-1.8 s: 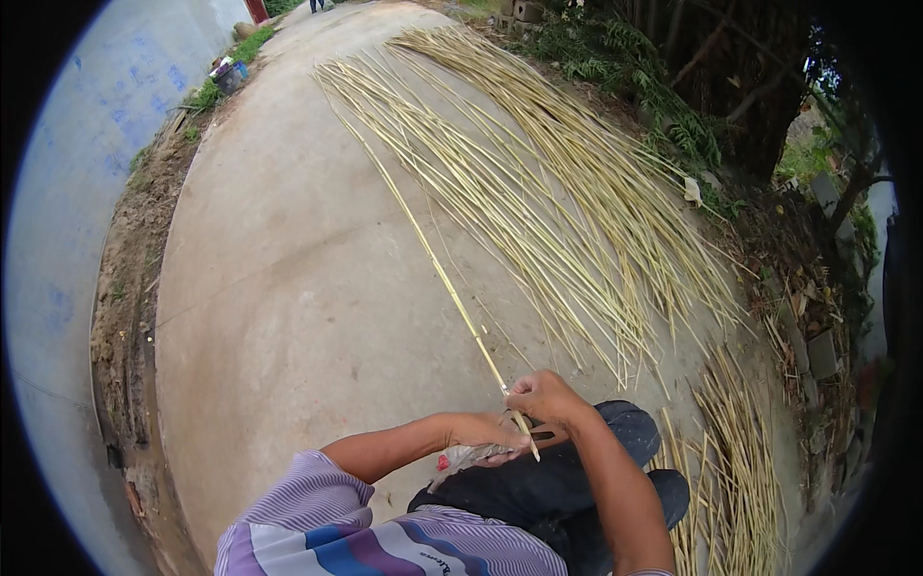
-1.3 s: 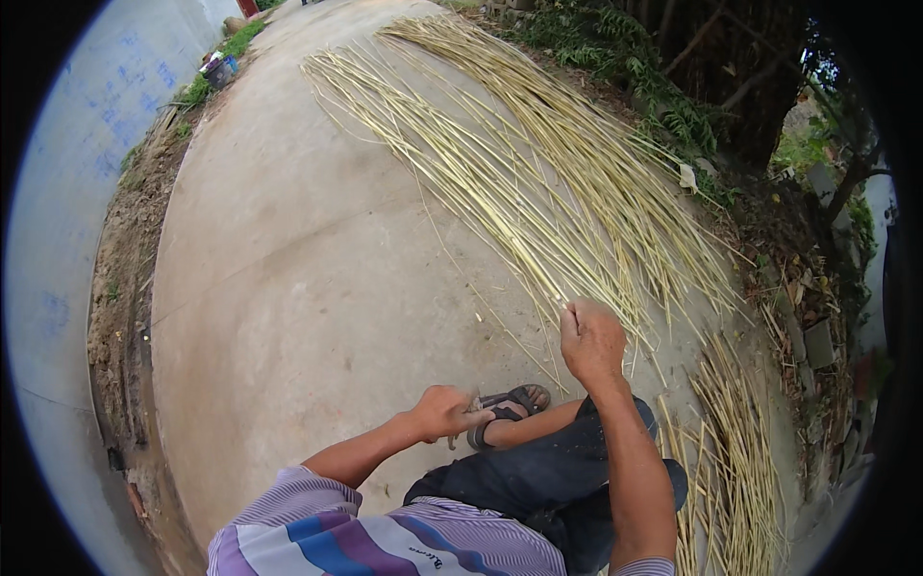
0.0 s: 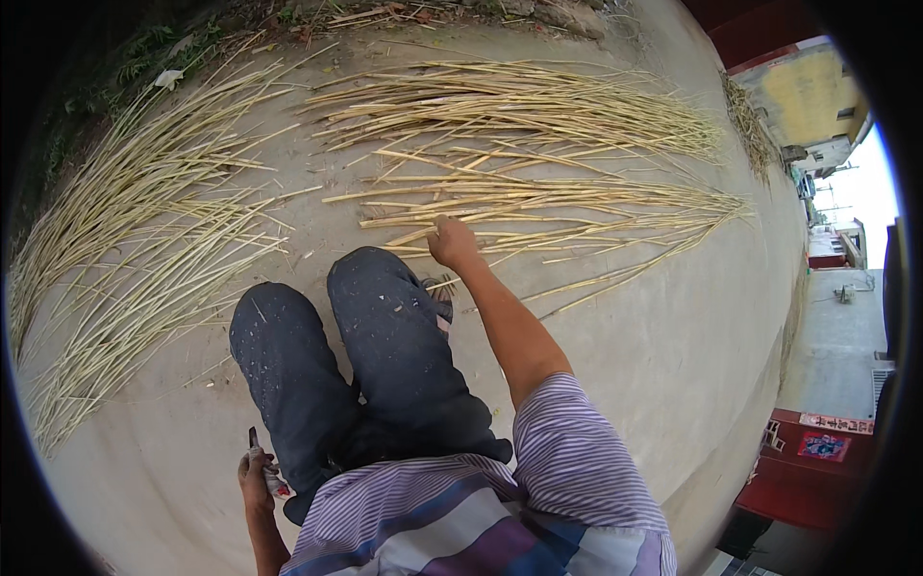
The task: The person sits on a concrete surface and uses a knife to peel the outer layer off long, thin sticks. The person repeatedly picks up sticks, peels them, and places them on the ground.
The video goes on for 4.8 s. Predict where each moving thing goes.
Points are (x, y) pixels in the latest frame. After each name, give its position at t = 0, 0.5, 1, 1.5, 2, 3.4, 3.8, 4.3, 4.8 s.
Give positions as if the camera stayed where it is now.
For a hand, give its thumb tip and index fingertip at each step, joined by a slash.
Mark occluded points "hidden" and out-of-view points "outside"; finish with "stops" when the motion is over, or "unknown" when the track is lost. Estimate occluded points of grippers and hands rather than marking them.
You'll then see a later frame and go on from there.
knife with cloth-wrapped handle: (258, 452) (237, 468) (221, 481) hidden hidden (189, 424) (166, 313) (148, 383) (151, 437)
thick yellow bamboo stick: hidden hidden hidden hidden hidden (482, 205) (442, 184) (312, 366) (279, 426)
slender yellow bamboo stick: (635, 265) (635, 265) (635, 265) (607, 220) (631, 169) hidden hidden hidden hidden
thin knobbly bamboo stick: (642, 272) (642, 272) (619, 275) (617, 265) (643, 252) (643, 252) (643, 252) hidden hidden
left hand: (259, 452)/(262, 454) (249, 452)/(247, 455) (234, 464)/(227, 467) (235, 469)/(226, 469) (239, 461)/(231, 456) (196, 423)/(194, 430) (171, 315)/(176, 324) (161, 401)/(164, 380) (179, 443)/(157, 431)
right hand: (427, 233)/(438, 226) (494, 339)/(503, 340) (514, 327)/(525, 342) (512, 305)/(516, 316) (496, 245)/(497, 252) (465, 212)/(462, 203) (444, 198)/(434, 166) (315, 382)/(288, 336) (286, 437)/(277, 409)

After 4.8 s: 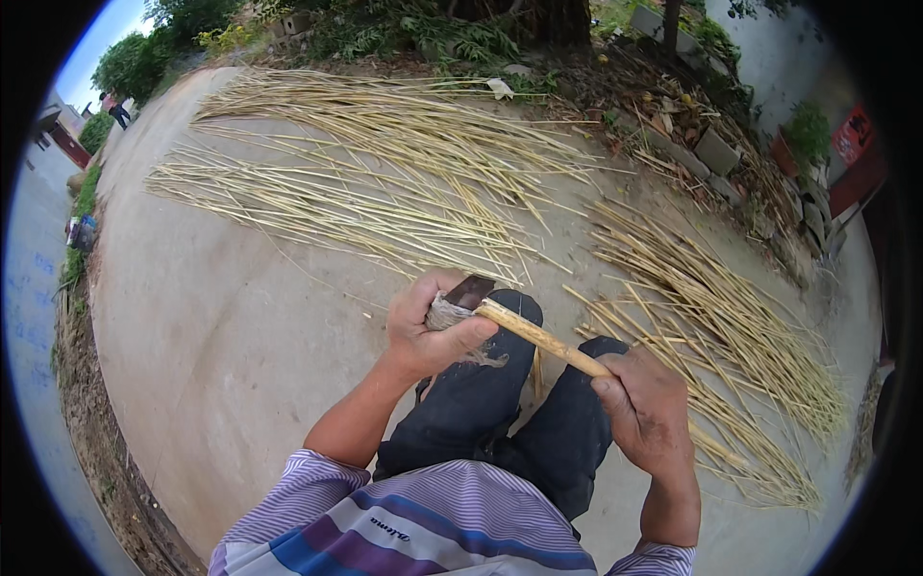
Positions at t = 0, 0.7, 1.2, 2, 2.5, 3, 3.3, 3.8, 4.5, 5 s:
knife with cloth-wrapped handle: (459, 301) (497, 343) (460, 307) (450, 309) (435, 294) (442, 304) (498, 354) (512, 356) (483, 317) (466, 314)
thick yellow bamboo stick: (606, 374) (597, 389) (597, 375) (575, 372) (570, 364) (564, 368) (541, 373) (529, 370) (535, 352) (526, 348)
left hand: (492, 327)/(463, 303) (512, 372)/(499, 344) (467, 330)/(476, 312) (449, 330)/(475, 323) (424, 312)/(454, 305) (456, 328)/(450, 306) (513, 380)/(495, 349) (511, 373)/(502, 354) (487, 331)/(472, 323) (467, 333)/(468, 320)
right hand: (594, 384)/(603, 367) (581, 397)/(593, 379) (584, 387)/(599, 366) (557, 381)/(571, 365) (553, 368)/(568, 352) (550, 374)/(565, 358) (527, 381)/(542, 362) (531, 386)/(544, 367) (555, 376)/(567, 367) (546, 379)/(558, 363)

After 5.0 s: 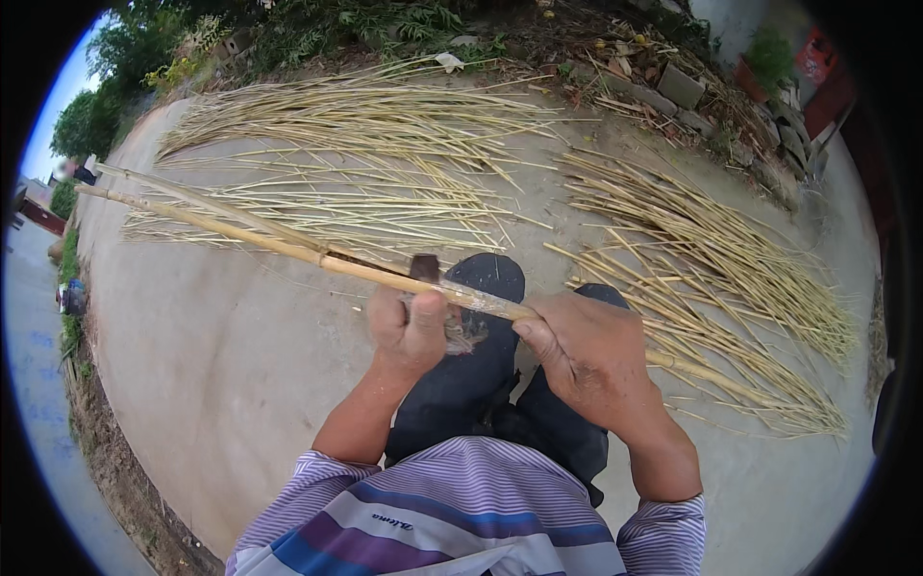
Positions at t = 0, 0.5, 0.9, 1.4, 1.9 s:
knife with cloth-wrapped handle: (425, 282) (395, 249) (445, 285) (447, 296) (404, 264)
thick yellow bamboo stick: (493, 305) (493, 286) (484, 302) (482, 313) (484, 291)
left hand: (426, 300)/(432, 288) (394, 264)/(413, 263) (454, 302)/(458, 284) (454, 319)/(458, 298) (390, 271)/(417, 277)
right hand: (520, 334)/(531, 316) (541, 315)/(549, 303) (513, 319)/(530, 316) (498, 333)/(518, 328) (528, 324)/(536, 305)

